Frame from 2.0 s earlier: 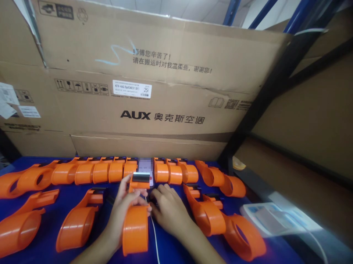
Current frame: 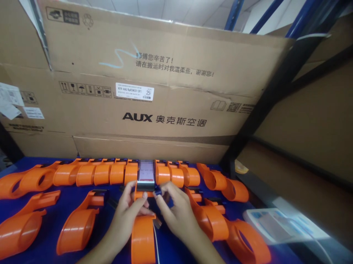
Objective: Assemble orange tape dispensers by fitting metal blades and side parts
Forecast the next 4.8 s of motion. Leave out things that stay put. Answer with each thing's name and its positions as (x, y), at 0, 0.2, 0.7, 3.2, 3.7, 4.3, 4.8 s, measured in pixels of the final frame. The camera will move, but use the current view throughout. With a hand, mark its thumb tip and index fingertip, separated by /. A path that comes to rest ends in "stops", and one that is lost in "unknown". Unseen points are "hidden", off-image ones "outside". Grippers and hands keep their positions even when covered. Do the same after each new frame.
orange tape dispenser: (143, 232) (143, 232) (143, 233) (140, 229) (140, 227) (153, 217) (158, 213)
blue plastic side part: (158, 193) (156, 195) (154, 196) (134, 184) (133, 183) (135, 189) (140, 194)
blue plastic side part: hidden hidden hidden hidden (151, 191) (158, 187) (159, 190)
left hand: (147, 192)/(144, 185) (148, 191)/(145, 185) (149, 191)/(145, 184) (135, 186)/(148, 185) (135, 184)/(150, 184) (139, 189)/(141, 181) (145, 195)/(139, 178)
right hand: (159, 193)/(161, 199) (158, 195)/(161, 202) (156, 196)/(160, 204) (163, 186)/(168, 197) (152, 196)/(158, 201) (160, 189)/(161, 186) (158, 196)/(159, 183)

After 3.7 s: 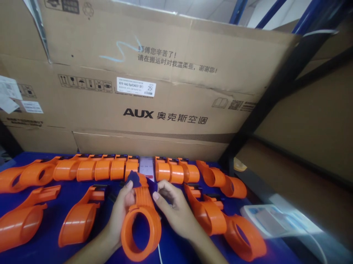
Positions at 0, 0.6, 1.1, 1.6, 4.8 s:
orange tape dispenser: (141, 221) (154, 212) (159, 208) (157, 207) (152, 218)
blue plastic side part: (134, 179) (136, 184) (141, 189) (140, 192) hidden
blue plastic side part: (152, 186) (159, 183) (160, 186) (158, 187) hidden
left hand: (136, 180)/(150, 180) (140, 185)/(142, 177) (145, 191)/(139, 174) (143, 192)/(134, 173) (137, 178)/(139, 182)
right hand: (153, 191)/(159, 197) (161, 185)/(162, 182) (159, 191)/(160, 179) (158, 192)/(159, 179) (162, 231)/(154, 204)

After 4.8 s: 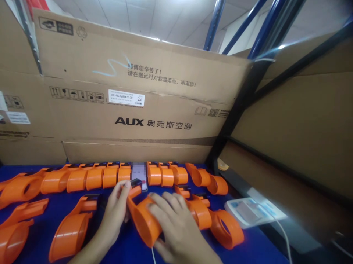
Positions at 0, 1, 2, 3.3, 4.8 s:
orange tape dispenser: (145, 218) (192, 172) (194, 180) stops
orange tape dispenser: (199, 176) hidden (205, 175) (127, 211) (133, 224)
left hand: (129, 182)/(131, 187) (137, 188)/(140, 191) (138, 188)/(140, 190) (125, 178)/(134, 192) (133, 185)/(136, 196)
right hand: (155, 231)/(146, 205) (196, 181)/(188, 164) (208, 177)/(197, 164) (152, 209)/(151, 200) (156, 206)/(153, 203)

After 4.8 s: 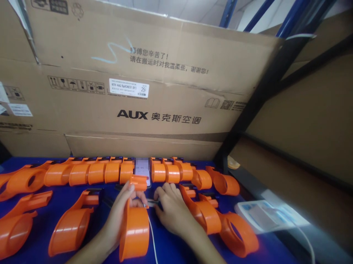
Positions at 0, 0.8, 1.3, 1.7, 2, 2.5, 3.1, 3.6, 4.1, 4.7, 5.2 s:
orange tape dispenser: (135, 223) (135, 225) (139, 228) (140, 228) (138, 227) (137, 226) (140, 228) (147, 228) (151, 228) (129, 232) (132, 232)
metal blade: (153, 202) (161, 175) (160, 181) (159, 182) (161, 181) (160, 182) (160, 181) (153, 178) (145, 181) (145, 181) (149, 184)
left hand: (135, 182)/(139, 193) (135, 182)/(146, 200) (140, 186)/(150, 195) (140, 188)/(151, 193) (139, 188)/(149, 195) (138, 185)/(150, 199) (140, 186)/(150, 191) (139, 185)/(153, 191) (142, 191)/(157, 213) (125, 187)/(150, 220) (131, 188)/(153, 208)
right hand: (160, 203)/(157, 200) (165, 179)/(163, 173) (166, 179)/(164, 176) (166, 181)/(163, 178) (167, 179)/(165, 176) (166, 180)/(163, 178) (165, 180)/(164, 173) (162, 186)/(160, 173) (153, 193)/(152, 174) (135, 212)/(130, 207) unknown

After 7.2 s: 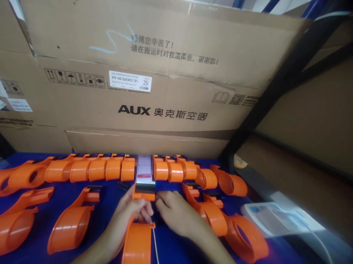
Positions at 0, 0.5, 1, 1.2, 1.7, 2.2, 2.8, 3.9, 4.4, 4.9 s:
orange tape dispenser: (138, 234) (141, 235) (144, 236) (143, 233) (143, 232) (141, 232) (142, 231) (141, 237) (124, 219) (125, 224)
blue plastic side part: hidden hidden hidden (164, 189) (161, 191) (158, 193) (152, 194) (147, 196) (119, 170) (120, 173)
left hand: (146, 196)/(148, 199) (146, 198)/(145, 193) (150, 190)/(150, 183) (149, 186)/(149, 180) (147, 192)/(149, 191) (146, 191)/(148, 187) (146, 191)/(146, 185) (154, 198)/(158, 186) (120, 171)/(135, 173) (122, 175)/(137, 178)
right hand: (158, 195)/(158, 210) (167, 199)/(169, 202) (162, 206)/(162, 200) (159, 189)/(158, 190) (158, 189)/(160, 191) (158, 192)/(164, 198) (153, 197)/(158, 202) (153, 189)/(162, 192) (138, 225)/(132, 217) (142, 233)/(138, 237)

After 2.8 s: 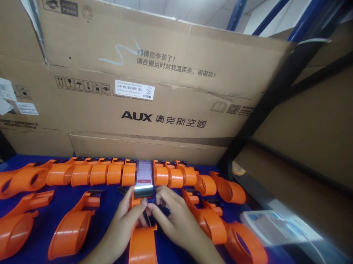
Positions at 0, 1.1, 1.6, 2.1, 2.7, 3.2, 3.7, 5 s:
orange tape dispenser: (143, 237) (142, 243) (125, 224) (127, 229) (138, 232) (151, 237) (152, 231) (158, 225)
blue plastic side part: (153, 199) (149, 201) (121, 174) (123, 177) (134, 186) (137, 195) (134, 190) (138, 194)
left hand: (147, 196)/(147, 191) (155, 203)/(159, 191) (122, 175)/(136, 178) (125, 179)/(139, 183) (134, 188)/(147, 188) (139, 196)/(145, 186) (138, 193)/(144, 182) (140, 194)/(137, 179)
right hand: (154, 202)/(159, 208) (155, 194)/(162, 197) (138, 231)/(132, 223) (142, 239)/(138, 244) (143, 215)/(143, 210) unknown

